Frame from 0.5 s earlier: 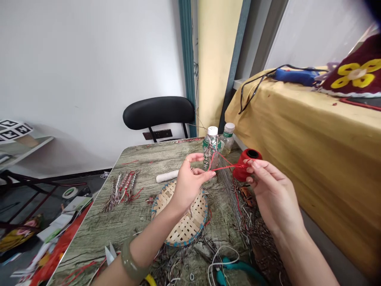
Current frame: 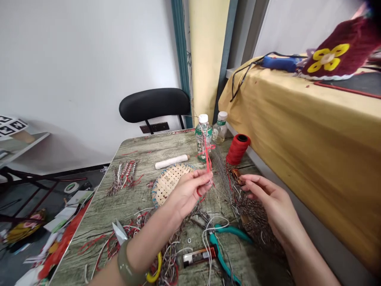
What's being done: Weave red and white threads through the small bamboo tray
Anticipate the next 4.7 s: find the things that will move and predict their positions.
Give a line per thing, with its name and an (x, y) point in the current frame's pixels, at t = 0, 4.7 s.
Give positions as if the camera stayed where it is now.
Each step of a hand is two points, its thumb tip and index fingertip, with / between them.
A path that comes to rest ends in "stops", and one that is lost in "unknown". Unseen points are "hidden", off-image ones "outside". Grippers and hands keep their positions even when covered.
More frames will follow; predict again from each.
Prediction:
left hand: (211, 176)/(210, 173) (201, 175)/(199, 172)
right hand: (247, 181)/(242, 179) outside

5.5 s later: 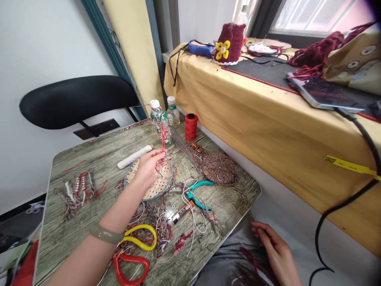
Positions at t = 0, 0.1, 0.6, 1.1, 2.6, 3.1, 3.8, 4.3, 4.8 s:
red cord with metal ring: (163, 141) (163, 140) (163, 136) (164, 136) (159, 131) (159, 132) (157, 134) (153, 133) (153, 129)
white thread: (193, 216) (193, 216) (189, 204) (176, 179) (155, 187) (155, 186) (153, 187) (145, 187) (152, 174)
loose red thread: hidden hidden hidden hidden (114, 217) (115, 223) (16, 185) (104, 176) hidden
left hand: (167, 154)/(165, 151) (167, 154)/(165, 152) (168, 150)/(166, 149) (168, 149)/(169, 148) (119, 189)/(121, 187) (109, 225)/(108, 226) (8, 172)/(4, 174) (87, 142)/(91, 132) (156, 142)/(161, 145)
right hand: (259, 231)/(252, 226) (259, 227)/(253, 222) (192, 178)/(198, 183) (180, 157)/(179, 161) (165, 141)/(164, 147) (165, 145)/(166, 149) (162, 146)/(163, 150) (158, 145)/(160, 150) (158, 145)/(160, 135)

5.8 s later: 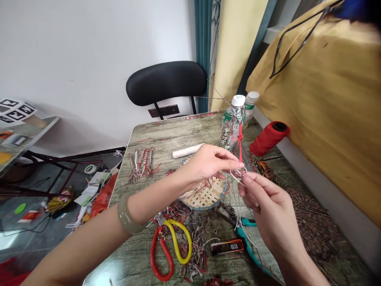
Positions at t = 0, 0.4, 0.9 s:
white thread: (239, 208) (239, 210) (259, 191)
right hand: (244, 179)/(240, 188) (244, 178)/(239, 179) (242, 182)/(244, 175)

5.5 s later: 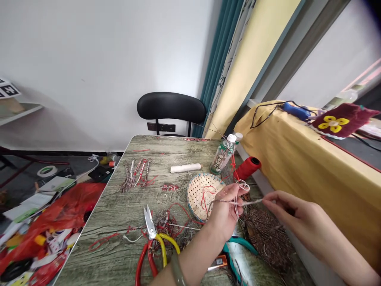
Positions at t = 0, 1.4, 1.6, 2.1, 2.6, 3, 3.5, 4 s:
left hand: (238, 186)/(239, 187) (245, 191)/(245, 194) (245, 193)/(246, 194) (244, 194)/(246, 191) (237, 194)/(243, 192) (238, 188)/(241, 190) (235, 188)/(240, 189) (233, 186)/(241, 186)

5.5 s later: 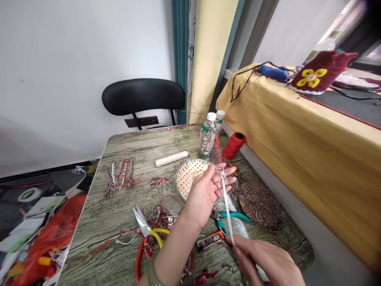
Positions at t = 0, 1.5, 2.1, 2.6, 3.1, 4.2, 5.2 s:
red cord with metal ring: (218, 149) (208, 150) (209, 152) (202, 151) (201, 150) (206, 145) (204, 141)
white thread: (227, 207) (204, 213) (205, 210) (217, 201) (202, 220) (203, 211) (203, 212)
brown-grey speckled thread: hidden (274, 231) hidden hidden hidden (222, 162) (218, 178)
left hand: (214, 165)/(225, 165) (207, 167)/(210, 167) (210, 169)/(212, 170) (198, 165)/(199, 165) (198, 162)/(199, 163) (204, 156)/(209, 160) (203, 144)/(207, 146)

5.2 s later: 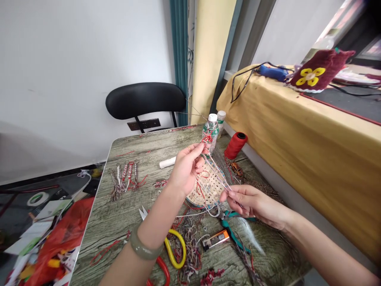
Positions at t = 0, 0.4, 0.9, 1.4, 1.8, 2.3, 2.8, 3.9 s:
red cord with metal ring: (207, 142) (206, 144) (208, 145) (213, 147) (215, 149) (219, 153) (216, 152) (216, 152)
white thread: (208, 211) (209, 210) (210, 211) (211, 211) (213, 209) (214, 209) stops
brown-grey speckled thread: (221, 178) (224, 195) (222, 198) (217, 185) (219, 200) (222, 191) (221, 184) (220, 186)
left hand: (206, 145)/(210, 147) (204, 146)/(206, 148) (205, 148)/(207, 150) (216, 155)/(218, 158) (218, 165)/(220, 172) (224, 168)/(227, 177) (215, 166)/(220, 174) (217, 171)/(216, 167)
right hand: (228, 192)/(222, 201) (231, 212)/(230, 224) (229, 215)/(220, 226) (225, 172)/(220, 159) (214, 179)/(210, 182) (220, 182)/(221, 194) (221, 176)/(223, 188) (218, 172)/(216, 181)

